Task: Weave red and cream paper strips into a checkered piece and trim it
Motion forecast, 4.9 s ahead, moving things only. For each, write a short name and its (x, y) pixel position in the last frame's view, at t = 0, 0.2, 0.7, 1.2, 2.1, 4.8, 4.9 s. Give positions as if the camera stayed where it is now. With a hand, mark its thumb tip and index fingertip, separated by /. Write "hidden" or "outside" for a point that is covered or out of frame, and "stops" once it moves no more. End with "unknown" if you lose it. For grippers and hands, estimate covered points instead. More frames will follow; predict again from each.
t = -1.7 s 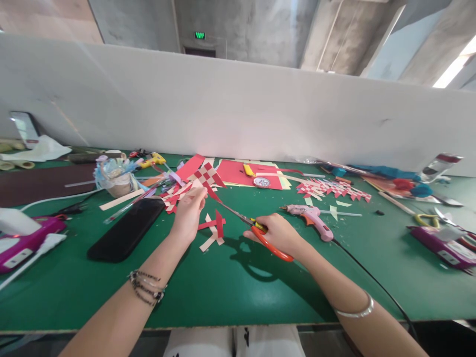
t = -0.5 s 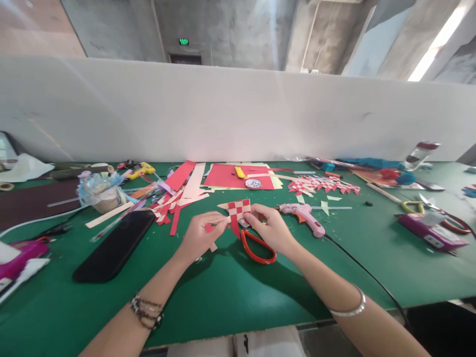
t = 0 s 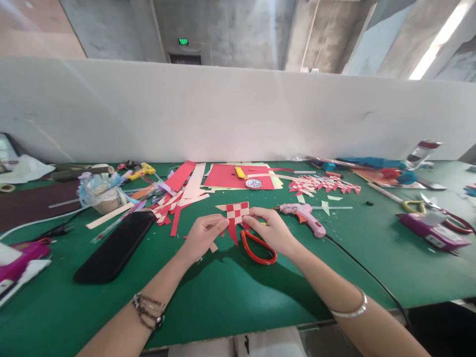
red and cream woven paper fish: (237, 213) (242, 210) (247, 231) (268, 213) (260, 217) (236, 255) (236, 255)
scissors with red and yellow handles: (249, 235) (249, 235) (249, 235) (249, 235) (218, 229) (184, 222) (184, 222)
bunch of red and cream paper offcuts: (210, 241) (210, 241) (205, 227) (193, 203) (184, 204) hidden hidden
left hand: (218, 220)/(216, 239) (209, 224)/(216, 218) (194, 240)/(204, 231) (202, 219)/(206, 206) (217, 255)/(216, 240) (230, 275)/(240, 252) (231, 275)/(240, 252)
right hand: (234, 218)/(236, 230) (238, 214)/(240, 226) (250, 230)/(251, 239) (268, 216)/(274, 231) (258, 224)/(257, 232) (238, 186)/(240, 182) (239, 185)/(242, 182)

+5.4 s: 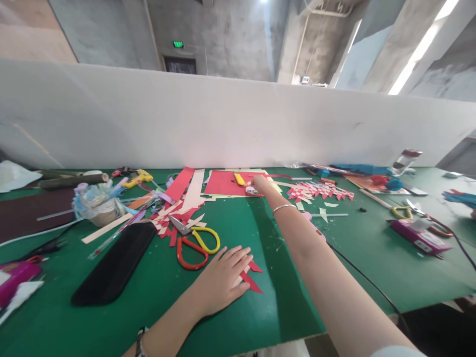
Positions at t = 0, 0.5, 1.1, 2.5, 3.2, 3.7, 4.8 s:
small blue googly eye: hidden (242, 204) (250, 242) (258, 254) (256, 257) (256, 259) (258, 260)
right hand: (238, 188)/(240, 185) (232, 202)/(230, 200) (245, 244)/(237, 250) (249, 260)/(256, 257) (251, 262)/(260, 258) (251, 263)/(258, 260) (251, 264)/(264, 256)

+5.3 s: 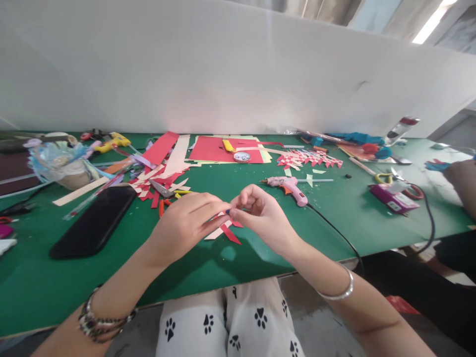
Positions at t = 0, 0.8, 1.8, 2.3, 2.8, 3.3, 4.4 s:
small blue googly eye: (228, 211) (222, 221) (218, 227) (206, 205) (206, 205) (216, 216) (219, 220)
pink hot glue gun: (289, 184) (289, 184) (287, 178) (252, 191) (252, 192) (251, 192) (274, 189)
left hand: (216, 218)/(218, 213) (210, 227)/(212, 225) (209, 233)/(212, 233) (197, 210)/(198, 208) (197, 210)/(198, 208) (208, 221)/(210, 220) (213, 225)/(213, 225)
right hand: (220, 215)/(235, 208) (257, 208)/(259, 212) (292, 187)/(292, 188) (250, 209)/(255, 196) (252, 208)/(254, 196) (252, 207)/(255, 195) (240, 238)/(234, 225)

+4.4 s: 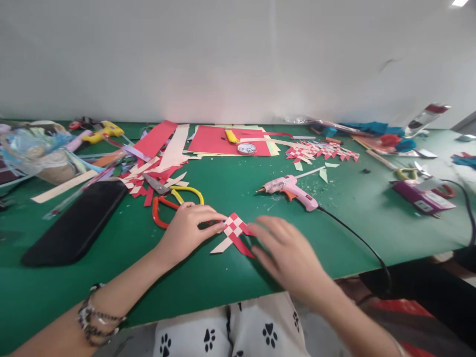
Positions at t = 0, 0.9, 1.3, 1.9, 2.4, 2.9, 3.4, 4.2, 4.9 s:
small blue googly eye: (225, 222) (234, 215) (236, 215) (236, 215) (236, 215) (236, 215) (236, 215) (236, 224) (230, 218)
left hand: (217, 227)/(217, 226) (224, 221)/(225, 217) (223, 225)/(225, 218) (220, 229)/(223, 217) (219, 230)/(224, 222) (219, 231)/(225, 221) (219, 233)/(220, 226) (222, 259)/(228, 245) (226, 238)/(231, 246)
right hand: (250, 244)/(241, 228) (234, 266)/(225, 241) (234, 266)/(224, 239) (234, 266)/(225, 240) (233, 267)/(224, 241) (234, 267)/(225, 241) (235, 266)/(225, 242) (235, 243)/(235, 233) (252, 229)/(250, 230)

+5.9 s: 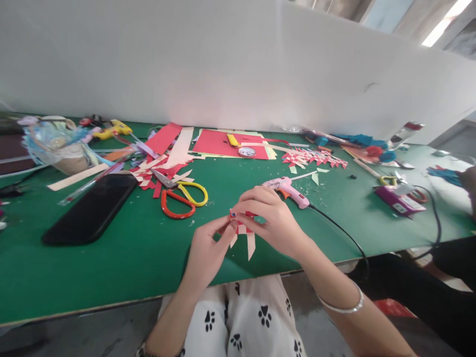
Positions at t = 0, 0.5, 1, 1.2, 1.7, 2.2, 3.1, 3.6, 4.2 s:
red and cream woven paper fish: (242, 221) (242, 221) (242, 221) (239, 220) (236, 220) (239, 225) (238, 228) (245, 219) (251, 215)
small blue googly eye: (233, 213) (232, 214) (233, 214) (230, 212) (236, 207) (240, 212) (238, 215) (247, 207) (248, 200)
left hand: (225, 223)/(231, 231) (225, 224)/(232, 228) (223, 223)/(231, 228) (220, 222)/(227, 218) (221, 213)/(222, 211) (229, 216)/(230, 216) (235, 218)/(226, 222) (236, 232)/(235, 234) (245, 226)/(240, 233)
right hand: (229, 215)/(221, 219) (228, 215)/(224, 219) (229, 215)/(224, 221) (228, 218)/(222, 208) (231, 217)/(233, 224) (236, 220)/(238, 230) (236, 226)/(232, 233) (246, 216)/(242, 224) (251, 228)/(246, 231)

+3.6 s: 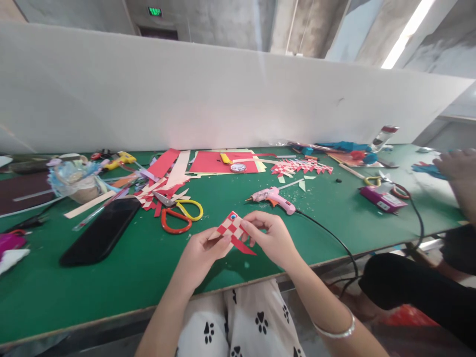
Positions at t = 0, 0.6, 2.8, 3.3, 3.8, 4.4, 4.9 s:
wide cream paper strip: (178, 169) (178, 169) (178, 169) (178, 169) (178, 169) (177, 167) (177, 152)
right hand: (230, 225)/(228, 232) (235, 234)/(233, 238) (267, 166)/(268, 164) (269, 160)/(276, 149) (241, 160)/(238, 162) (161, 175)/(165, 172) (163, 152)/(162, 146)

